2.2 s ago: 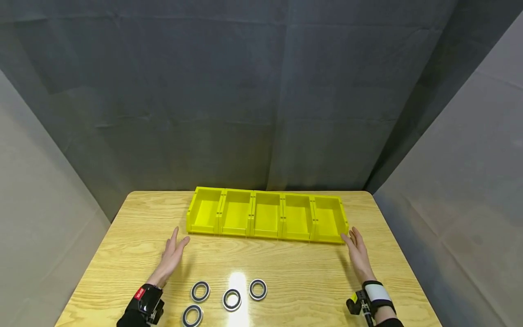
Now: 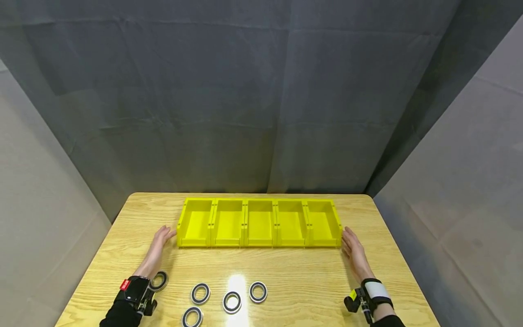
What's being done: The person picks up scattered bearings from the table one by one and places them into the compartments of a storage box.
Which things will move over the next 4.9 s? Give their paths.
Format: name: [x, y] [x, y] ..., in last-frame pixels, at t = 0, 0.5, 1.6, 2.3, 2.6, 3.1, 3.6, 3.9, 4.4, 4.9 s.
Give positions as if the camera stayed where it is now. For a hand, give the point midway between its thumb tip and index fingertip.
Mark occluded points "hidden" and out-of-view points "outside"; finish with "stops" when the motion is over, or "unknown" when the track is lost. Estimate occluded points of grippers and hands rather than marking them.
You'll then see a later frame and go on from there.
left hand: [174, 228] [173, 227] [176, 226] [194, 228] [199, 227] [207, 226] [209, 226] [212, 226] [218, 230] [217, 232]
right hand: [347, 228] [348, 228] [343, 235] [313, 247] [294, 255] [273, 269] [264, 278] [262, 279] [259, 285] [260, 288]

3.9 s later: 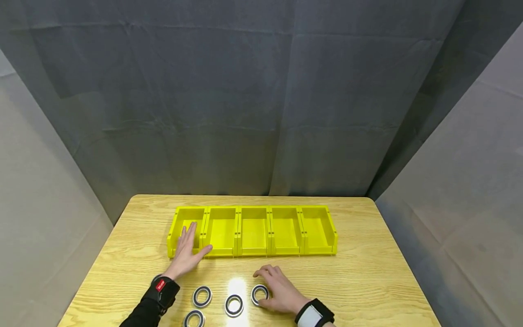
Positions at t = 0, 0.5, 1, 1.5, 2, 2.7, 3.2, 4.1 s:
black and silver ring bearing: [260, 295] [260, 295] [259, 295] [260, 297] [270, 291] [289, 272] [304, 252] [320, 222]
right hand: [258, 288] [255, 294] [256, 297] [257, 298] [266, 292] [284, 273] [299, 252] [316, 221]

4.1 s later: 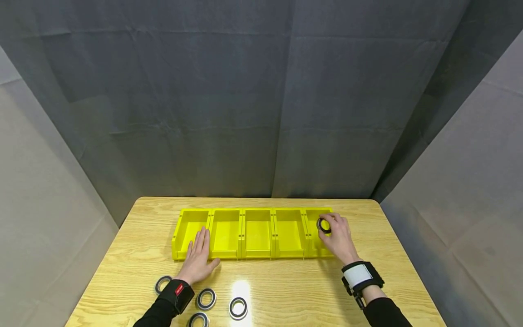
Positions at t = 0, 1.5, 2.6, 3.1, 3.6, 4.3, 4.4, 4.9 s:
black and silver ring bearing: [324, 224] [321, 233] [319, 240] stops
right hand: [321, 223] [317, 232] [316, 236] [317, 236] [317, 239] [312, 250] [310, 253] [294, 271]

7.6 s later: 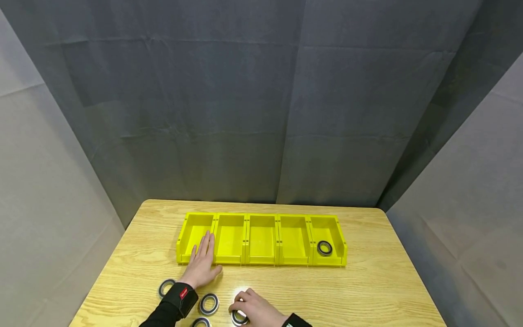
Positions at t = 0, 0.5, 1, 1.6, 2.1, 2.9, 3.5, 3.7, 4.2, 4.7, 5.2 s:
black and silver ring bearing: [240, 314] [242, 314] [254, 306] [267, 290] [280, 268] [291, 239] [292, 230] [292, 229] [293, 227] [290, 231] [291, 236]
right hand: [234, 318] [238, 319] [251, 309] [263, 291] [275, 268] [286, 239] [288, 230] [288, 227] [289, 226] [287, 229] [288, 233]

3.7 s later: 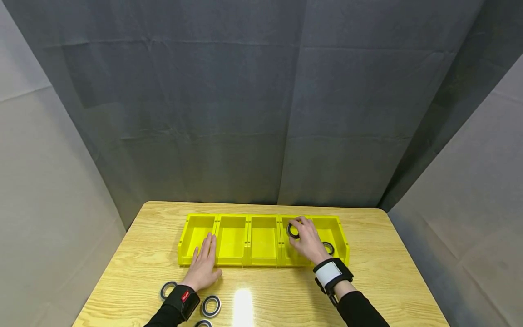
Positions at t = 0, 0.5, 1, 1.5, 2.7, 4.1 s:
black and silver ring bearing: [294, 230] [295, 228] [292, 232] [293, 237] [292, 239] [292, 246]
right hand: [290, 229] [291, 227] [289, 230] [290, 234] [289, 237] [289, 244]

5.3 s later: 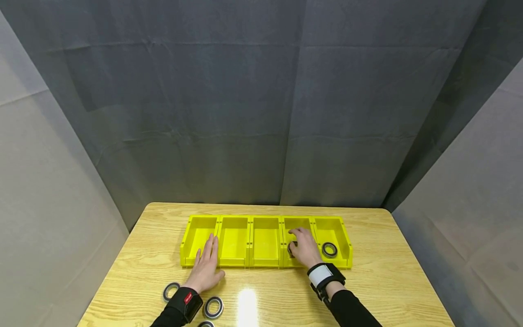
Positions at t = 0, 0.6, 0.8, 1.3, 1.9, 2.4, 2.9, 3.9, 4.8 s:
left hand: [223, 253] [223, 252] [222, 252] [223, 253] [222, 253] [225, 255] [230, 260] [240, 276] [244, 282]
right hand: [291, 236] [305, 229] [304, 231] [306, 236] stops

